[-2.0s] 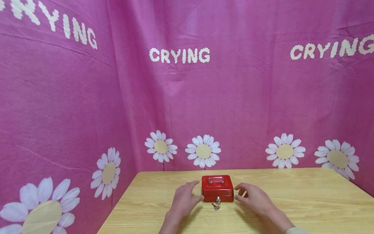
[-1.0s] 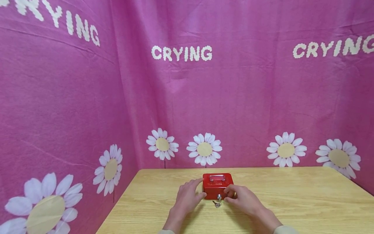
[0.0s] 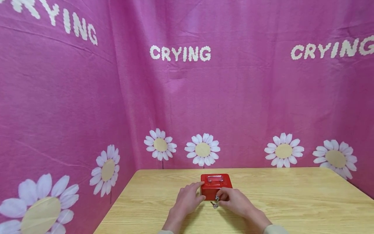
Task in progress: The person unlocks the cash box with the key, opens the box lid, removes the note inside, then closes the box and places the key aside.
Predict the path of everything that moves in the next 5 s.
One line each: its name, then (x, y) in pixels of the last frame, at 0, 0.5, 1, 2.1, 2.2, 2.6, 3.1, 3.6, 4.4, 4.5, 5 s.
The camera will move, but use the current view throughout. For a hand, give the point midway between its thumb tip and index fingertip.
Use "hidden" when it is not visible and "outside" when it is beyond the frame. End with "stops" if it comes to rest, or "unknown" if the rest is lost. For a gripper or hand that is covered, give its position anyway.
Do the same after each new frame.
right hand: (219, 197) (218, 198) (219, 198) (220, 198) (220, 198) (222, 193) (228, 188) (234, 184) (232, 187) stops

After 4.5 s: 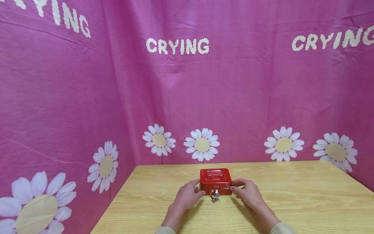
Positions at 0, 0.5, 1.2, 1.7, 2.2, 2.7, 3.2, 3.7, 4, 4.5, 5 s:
left hand: (204, 182) (205, 182) (205, 181) (205, 178) (205, 173) (204, 169) (204, 166) (205, 166) (206, 165) (205, 166) (207, 174)
right hand: (232, 183) (231, 183) (231, 182) (231, 179) (230, 173) (229, 168) (229, 164) (228, 163) (228, 163) (229, 165) (228, 172)

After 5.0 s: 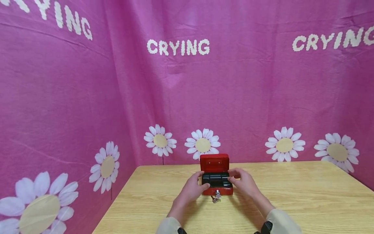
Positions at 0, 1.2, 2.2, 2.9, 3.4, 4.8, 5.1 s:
black coin tray: (217, 180) (217, 180) (216, 180) (216, 179) (216, 178) (231, 176) (235, 175)
right hand: (229, 172) (228, 175) (227, 177) (227, 176) (227, 174) (240, 172) (244, 172)

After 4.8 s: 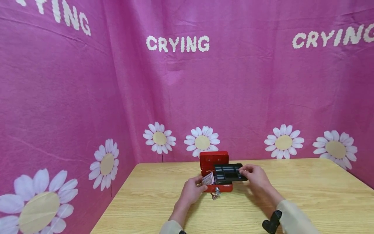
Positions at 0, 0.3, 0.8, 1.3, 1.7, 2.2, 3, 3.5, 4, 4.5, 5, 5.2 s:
black coin tray: (230, 173) (235, 172) (240, 173) (246, 173) (246, 174) (244, 175) stops
right hand: (240, 169) (244, 169) (250, 170) (256, 170) (256, 171) (255, 171) (254, 171) (247, 167) (241, 167) (230, 169) (221, 172) (218, 173)

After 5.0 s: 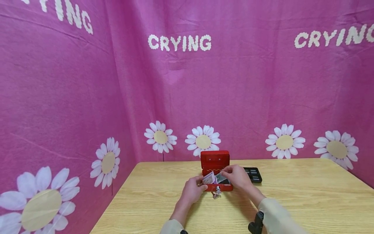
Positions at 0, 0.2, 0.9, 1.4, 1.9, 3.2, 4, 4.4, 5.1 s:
folded purple banknote: (212, 176) (212, 176) (212, 176) (212, 177) (211, 176) (219, 169) (227, 170) (233, 171) (238, 175)
right hand: (222, 171) (219, 172) (217, 176) (217, 176) (216, 176) (227, 168) (235, 170) (241, 171) (248, 176)

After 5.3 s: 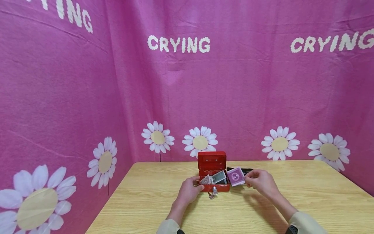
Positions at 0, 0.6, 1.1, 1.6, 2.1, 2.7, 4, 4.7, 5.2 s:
folded purple banknote: (236, 177) (239, 183) (239, 185) (240, 187) (240, 189) (244, 188) stops
right hand: (245, 177) (247, 182) (247, 185) (249, 187) (249, 184) (240, 179) (216, 176) (211, 177) (211, 177)

